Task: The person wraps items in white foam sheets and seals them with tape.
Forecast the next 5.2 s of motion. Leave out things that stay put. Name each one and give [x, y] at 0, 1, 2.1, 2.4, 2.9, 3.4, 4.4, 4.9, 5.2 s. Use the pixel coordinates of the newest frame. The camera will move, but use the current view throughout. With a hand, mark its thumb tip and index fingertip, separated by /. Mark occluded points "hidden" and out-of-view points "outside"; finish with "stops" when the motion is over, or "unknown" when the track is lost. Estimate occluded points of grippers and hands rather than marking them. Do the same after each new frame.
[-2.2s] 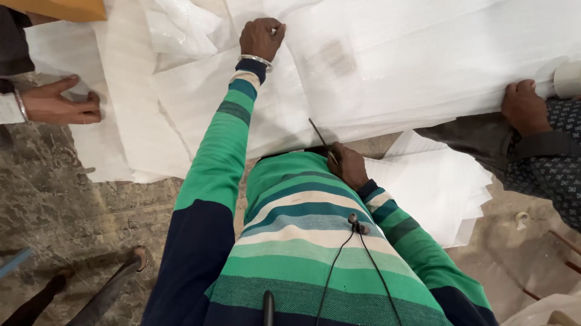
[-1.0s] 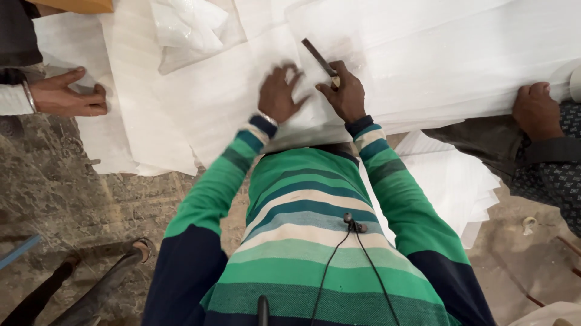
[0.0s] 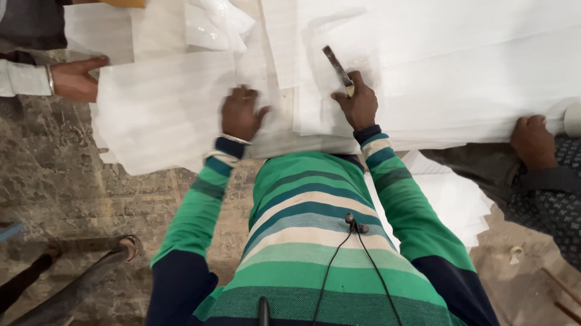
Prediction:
knife with dark blade and pale handle: [340, 72] [189, 87] stops
small rectangular white foam sheet: [165, 110] [86, 96] stops
small item wrapped in white foam: [343, 68] [328, 73] [329, 68] [336, 67] [336, 71] [337, 70] [316, 71] [330, 67] [335, 65]
left hand: [270, 111]/[258, 95] [315, 101]/[304, 86] [327, 93]/[316, 69] [322, 94]/[320, 79] [323, 86]/[322, 79] [322, 94]/[320, 80] [315, 79]/[319, 80] [345, 64]/[339, 69] [344, 79]/[347, 65]
right hand: [332, 94]/[347, 78] [325, 100]/[333, 77] [314, 95]/[313, 76] [312, 94]/[317, 72] [326, 95]/[325, 78] [321, 80]/[323, 55] [319, 79]/[325, 53] [356, 64]/[352, 58] [349, 68]/[347, 62]

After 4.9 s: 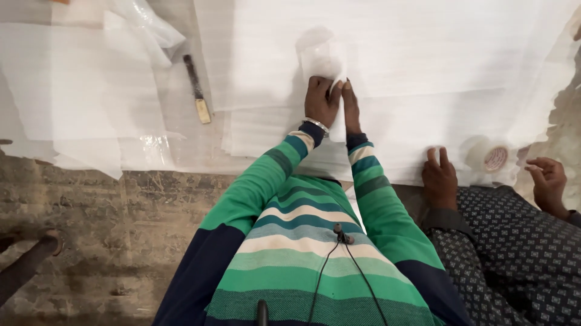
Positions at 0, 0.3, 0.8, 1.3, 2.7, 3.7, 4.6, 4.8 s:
left hand: [341, 83]/[333, 87] [336, 97]/[341, 85] [331, 97]/[342, 77] [329, 97]/[342, 74] [335, 99]/[343, 78] [336, 97]/[338, 85] [346, 105]/[336, 82] [345, 103]/[336, 83]
right hand: [347, 85]/[342, 78] [343, 88]/[339, 81] [344, 87]/[353, 78] [342, 97]/[350, 77] [342, 57]/[346, 42] [344, 122]/[347, 112] [347, 115]/[354, 109] [345, 120]/[352, 119]

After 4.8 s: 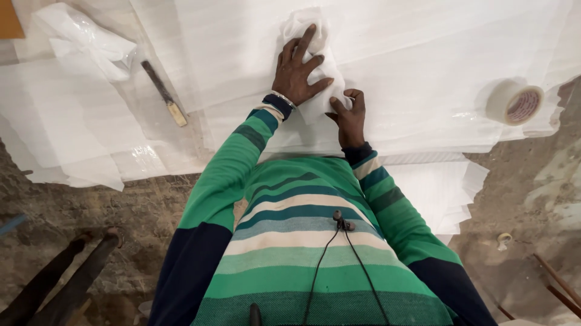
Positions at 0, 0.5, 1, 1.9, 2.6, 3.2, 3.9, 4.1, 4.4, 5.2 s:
small item wrapped in white foam: [313, 66] [312, 67] [316, 67] [324, 50] [321, 41] [316, 41] [306, 59] [313, 47] [324, 48] [332, 49]
left hand: [331, 80]/[319, 61] [325, 79]/[321, 62] [329, 79]/[322, 64] [340, 74]/[335, 48] [341, 68]/[333, 34] [319, 65]/[281, 52] [324, 94]/[319, 99] [300, 87]/[286, 82] [281, 43]/[269, 47] [307, 44]/[298, 42]
right hand: [334, 98]/[344, 94] [330, 104]/[329, 80] [368, 115]/[365, 95] [323, 26]/[329, 7] [346, 35]/[358, 14] [338, 46]/[345, 32] [319, 49]/[311, 41] [336, 37]/[338, 14] [382, 59]/[388, 55] [345, 63]/[347, 59]

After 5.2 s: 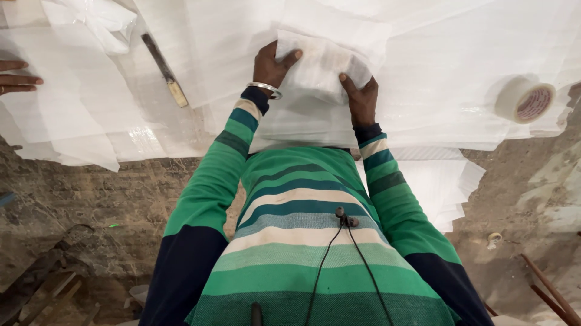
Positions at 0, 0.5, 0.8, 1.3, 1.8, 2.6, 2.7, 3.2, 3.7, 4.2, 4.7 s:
small item wrapped in white foam: [329, 58] [330, 56] [330, 57] [331, 57] [332, 56] outside stops
roll of clear tape: [526, 101] [526, 101] [526, 101] [526, 101] [533, 104] outside outside outside outside outside outside
left hand: [302, 51]/[294, 46] [305, 66]/[296, 50] [304, 67]/[298, 48] [295, 54]/[274, 29] [338, 90]/[339, 77] [463, 93]/[475, 34] [445, 103]/[469, 51] [409, 90]/[436, 57] [506, 41]/[526, 27] [477, 50]/[508, 31] [512, 63]/[565, 31]
right hand: [341, 75]/[344, 69] [339, 90]/[348, 73] [338, 88]/[347, 70] [361, 85]/[367, 73] [485, 103]/[510, 102] [557, 58]/[554, 48] [578, 56]/[572, 48] [565, 56]/[565, 53] outside outside [579, 45]/[560, 37]

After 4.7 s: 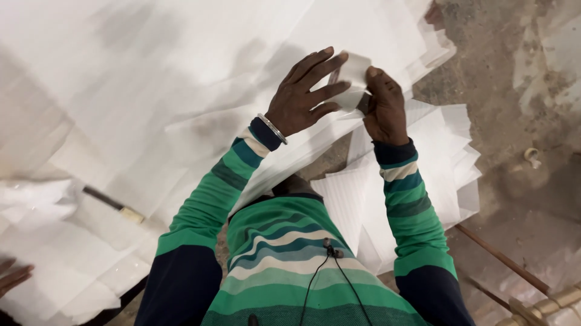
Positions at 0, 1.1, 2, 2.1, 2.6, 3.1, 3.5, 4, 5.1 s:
small item wrapped in white foam: [218, 127] [245, 107] [239, 111] [237, 111] [239, 108] [250, 105] stops
roll of clear tape: [350, 81] [266, 161] [254, 133] [256, 133] [257, 137] [257, 141] [257, 140] [242, 135] [272, 159]
left hand: [340, 110]/[347, 78] [233, 83]/[226, 61] [240, 120]/[242, 113] [240, 121]/[242, 114] [236, 116]/[242, 105] [245, 122]/[255, 90] [255, 141]/[260, 98] [259, 128]/[259, 94] [258, 136]/[274, 95]
right hand: [376, 70]/[362, 70] [287, 135]/[283, 137] [266, 103]/[263, 106] [267, 103]/[265, 105] [265, 104]/[264, 110] [262, 108]/[262, 115] [262, 112]/[261, 114] [256, 128]/[261, 107] [273, 138]/[272, 140]

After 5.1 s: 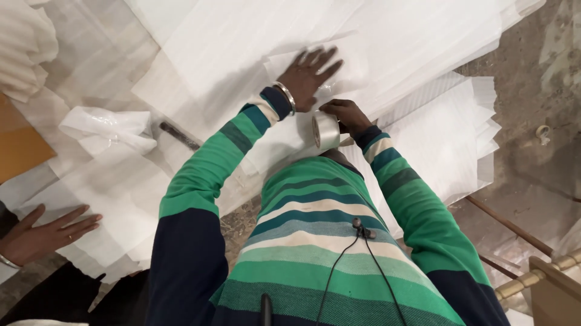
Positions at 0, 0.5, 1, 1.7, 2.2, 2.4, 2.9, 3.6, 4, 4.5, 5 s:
small item wrapped in white foam: [316, 69] [316, 64] [315, 57] [304, 66] [304, 84] [309, 97] [296, 99] [288, 97] [290, 98] [292, 93] [293, 92]
roll of clear tape: [326, 129] [327, 129] [321, 121] [381, 288] [424, 300] [423, 312] [437, 291] stops
left hand: [311, 102]/[339, 58] [325, 98]/[323, 101] [322, 84]/[324, 83] [320, 111]/[336, 87] [329, 118]/[327, 92] [333, 130]/[325, 114] [284, 106]/[293, 116] [271, 96]/[267, 103] [276, 105]/[268, 104] [276, 96]/[261, 96] [278, 92]/[269, 87]
right hand: [325, 107]/[320, 109] [327, 105]/[321, 106] [314, 99]/[316, 99] [376, 136]/[376, 125] [381, 116]/[382, 97] [367, 110]/[365, 89] [271, 73]/[262, 58] [273, 102]/[265, 101] [274, 98]/[264, 98] [272, 99]/[261, 94] [275, 98]/[245, 92]

